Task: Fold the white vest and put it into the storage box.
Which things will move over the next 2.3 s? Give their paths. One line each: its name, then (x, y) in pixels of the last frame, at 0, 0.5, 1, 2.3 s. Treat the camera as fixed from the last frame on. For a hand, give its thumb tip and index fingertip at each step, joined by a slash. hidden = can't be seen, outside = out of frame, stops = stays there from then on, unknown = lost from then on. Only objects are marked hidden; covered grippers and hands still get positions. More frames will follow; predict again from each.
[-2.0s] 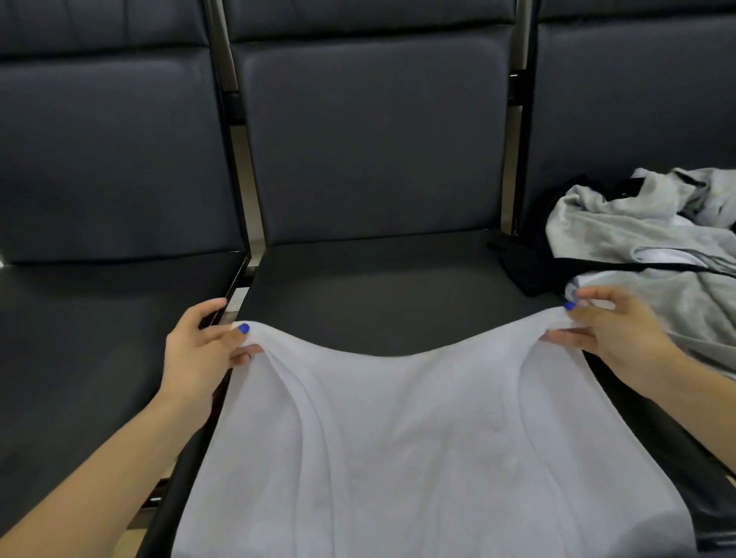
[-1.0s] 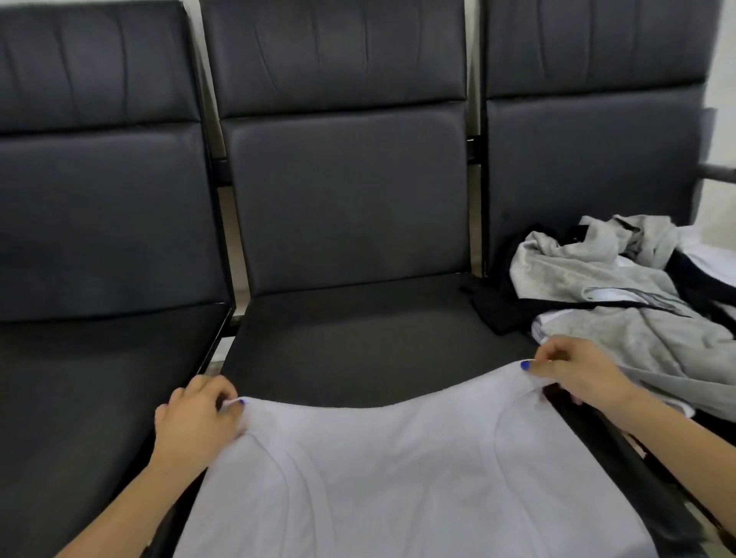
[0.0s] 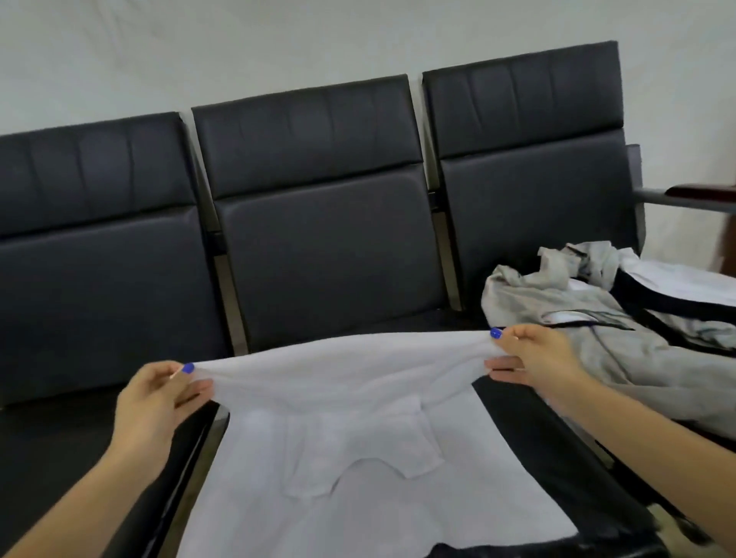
white vest: (362, 431) (357, 496) (358, 496) (402, 495)
left hand: (189, 370)/(190, 366) (190, 512)/(173, 538) (138, 550)/(150, 534) (199, 530)/(171, 547)
right hand: (493, 337)/(493, 342) (525, 494)/(536, 475) (545, 540)/(547, 518) (537, 457)/(541, 439)

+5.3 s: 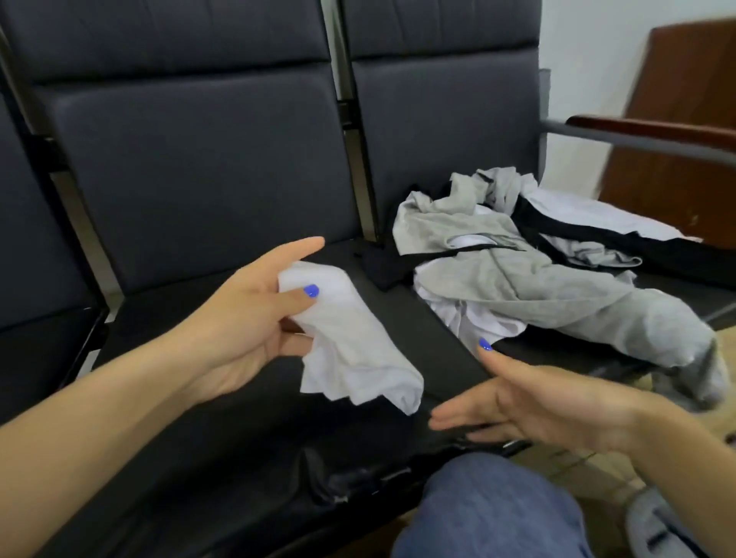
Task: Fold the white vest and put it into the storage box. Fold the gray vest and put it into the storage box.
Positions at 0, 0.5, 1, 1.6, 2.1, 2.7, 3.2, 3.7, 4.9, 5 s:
white vest: (351, 339) (513, 347) (696, 422) outside outside outside hidden hidden hidden hidden
crumpled gray garment: (558, 297) (558, 297) (558, 297) (558, 297) (558, 297) (558, 297) (558, 297) (567, 300) (609, 292) (607, 293)
left hand: (317, 289)/(330, 238) (460, 308)/(472, 263) (547, 442)/(560, 416) (603, 488)/(574, 460) (545, 465)/(548, 452) (529, 447)/(515, 414) (284, 412)/(307, 375) (279, 411)/(297, 386) (279, 435)/(307, 428) (282, 433)/(307, 413)

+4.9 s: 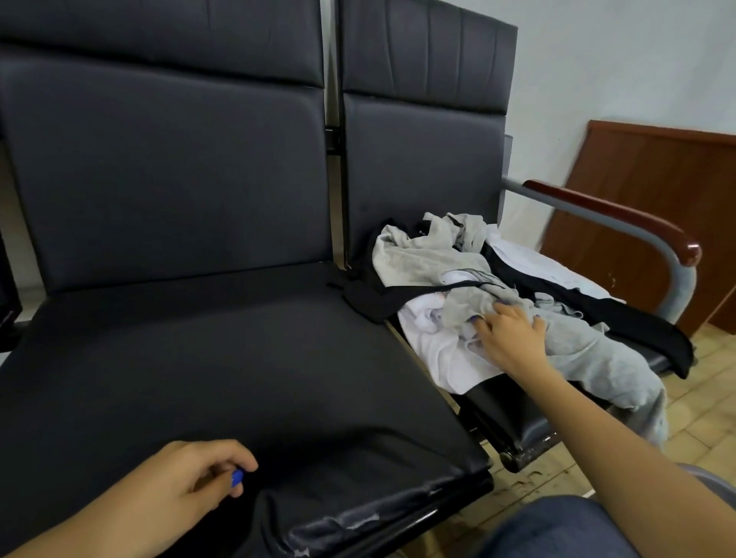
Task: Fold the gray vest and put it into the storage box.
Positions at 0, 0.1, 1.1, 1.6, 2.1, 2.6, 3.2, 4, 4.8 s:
gray vest: (420, 258) (420, 258) (460, 218) (345, 154) (196, 334) (260, 391) (275, 373) (239, 449) (205, 397)
crumpled gray garment: (575, 347) (578, 349) (468, 332) stops
left hand: (234, 478)/(271, 471) (237, 476)/(274, 454) (259, 479)/(265, 431) (225, 422)/(224, 374) (205, 444)/(202, 372) (186, 500)/(203, 475) (205, 414)/(206, 379) (208, 391)/(238, 409) outside/(101, 338)
right hand: (470, 339)/(475, 325) (477, 319)/(481, 332) (478, 153)/(470, 155) outside (148, 131)/(175, 164) (350, 267)/(340, 276) (201, 435)/(188, 436) (201, 403)/(222, 421) (377, 296)/(369, 302)

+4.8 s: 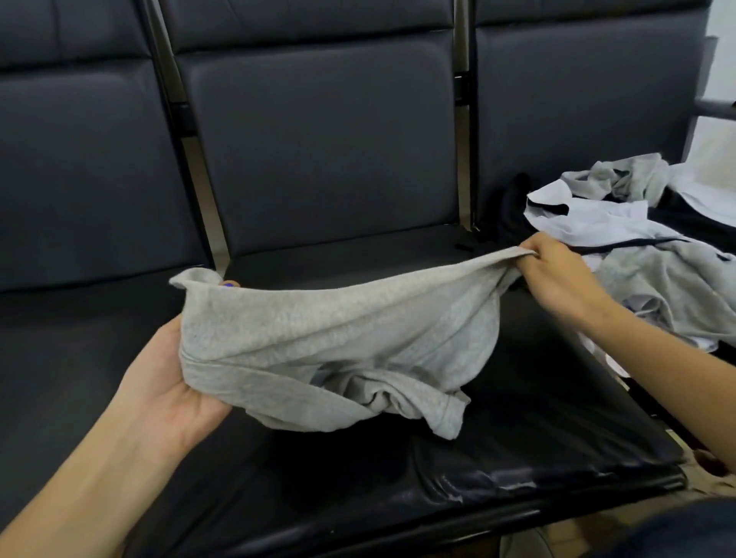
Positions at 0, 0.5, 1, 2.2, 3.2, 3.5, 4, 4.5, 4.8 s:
gray vest: (357, 345) (446, 299) (381, 372) (366, 328) (361, 412) (443, 502) (402, 472) (338, 451) (369, 412)
left hand: (221, 303)/(283, 287) (244, 296)/(286, 286) (205, 337)/(183, 288) (92, 297)/(106, 297) (325, 362)/(310, 373) (319, 506)/(322, 508) (366, 411)/(361, 410) (280, 313)/(326, 338) (240, 308)/(238, 281)
right hand: (525, 255)/(513, 262) (601, 80)/(584, 101) (432, 305)/(414, 289) (596, 176)/(597, 153) (470, 302)/(450, 310) (499, 346)/(508, 367) (423, 375)/(444, 379) (334, 392)/(289, 382) (405, 353)/(399, 330)

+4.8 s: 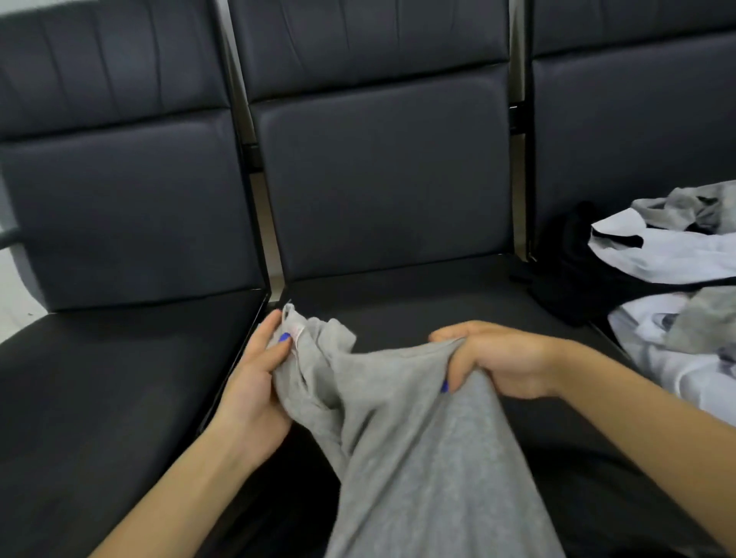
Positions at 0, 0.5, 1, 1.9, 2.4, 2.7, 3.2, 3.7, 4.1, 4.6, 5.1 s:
gray vest: (420, 454) (426, 491) (387, 497) (411, 550) (447, 555) (416, 552) (437, 542) (426, 543) outside (445, 536) (436, 445)
left hand: (296, 336)/(295, 309) (311, 339)/(333, 313) (340, 347)/(359, 316) (294, 371)/(293, 337) (252, 338)/(276, 352) (252, 338)/(276, 345) (314, 359)/(322, 380) (313, 394)/(320, 399) (356, 440)/(352, 359) (406, 423)/(378, 390) (401, 340)/(381, 310)
right hand: (460, 394)/(453, 369) (425, 410)/(417, 397) (374, 461)/(350, 460) (503, 359)/(492, 369) (554, 303)/(557, 317) (599, 369)/(538, 356) (525, 342)/(535, 350) (474, 363)/(476, 360) (439, 443)/(436, 381) (433, 416)/(463, 383) (435, 327)/(453, 301)

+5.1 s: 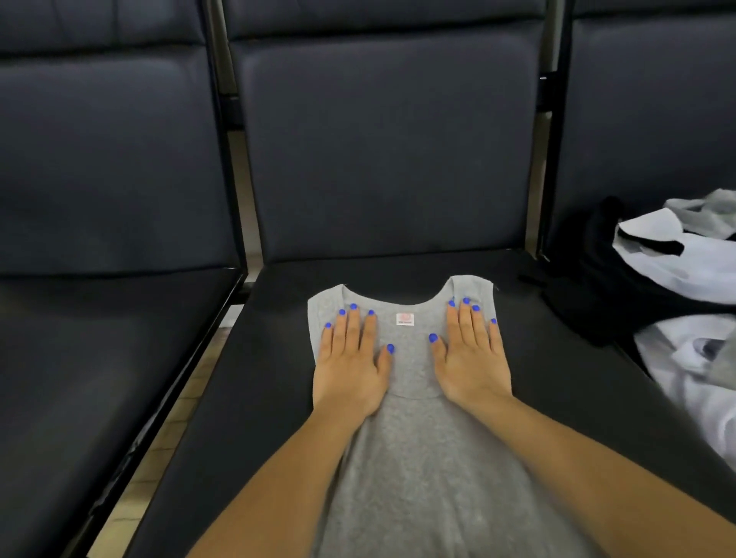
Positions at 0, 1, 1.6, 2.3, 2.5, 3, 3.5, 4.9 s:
gray vest: (425, 466) (422, 422) (449, 503) (437, 517) (431, 508) (443, 518) (433, 517) (410, 430)
left hand: (393, 343)/(371, 303) (372, 415)/(389, 381) (309, 479)/(286, 472) (252, 433)/(251, 473) (227, 447)/(233, 454) (229, 509)/(260, 464) (218, 451)/(260, 419) (342, 355)/(324, 333)
right hand: (434, 329)/(455, 298) (420, 268)/(434, 243) (540, 426)/(540, 408) (608, 443)/(614, 473) (630, 422)/(661, 450) (658, 481)/(627, 427) (590, 439)/(566, 364) (455, 341)/(471, 316)

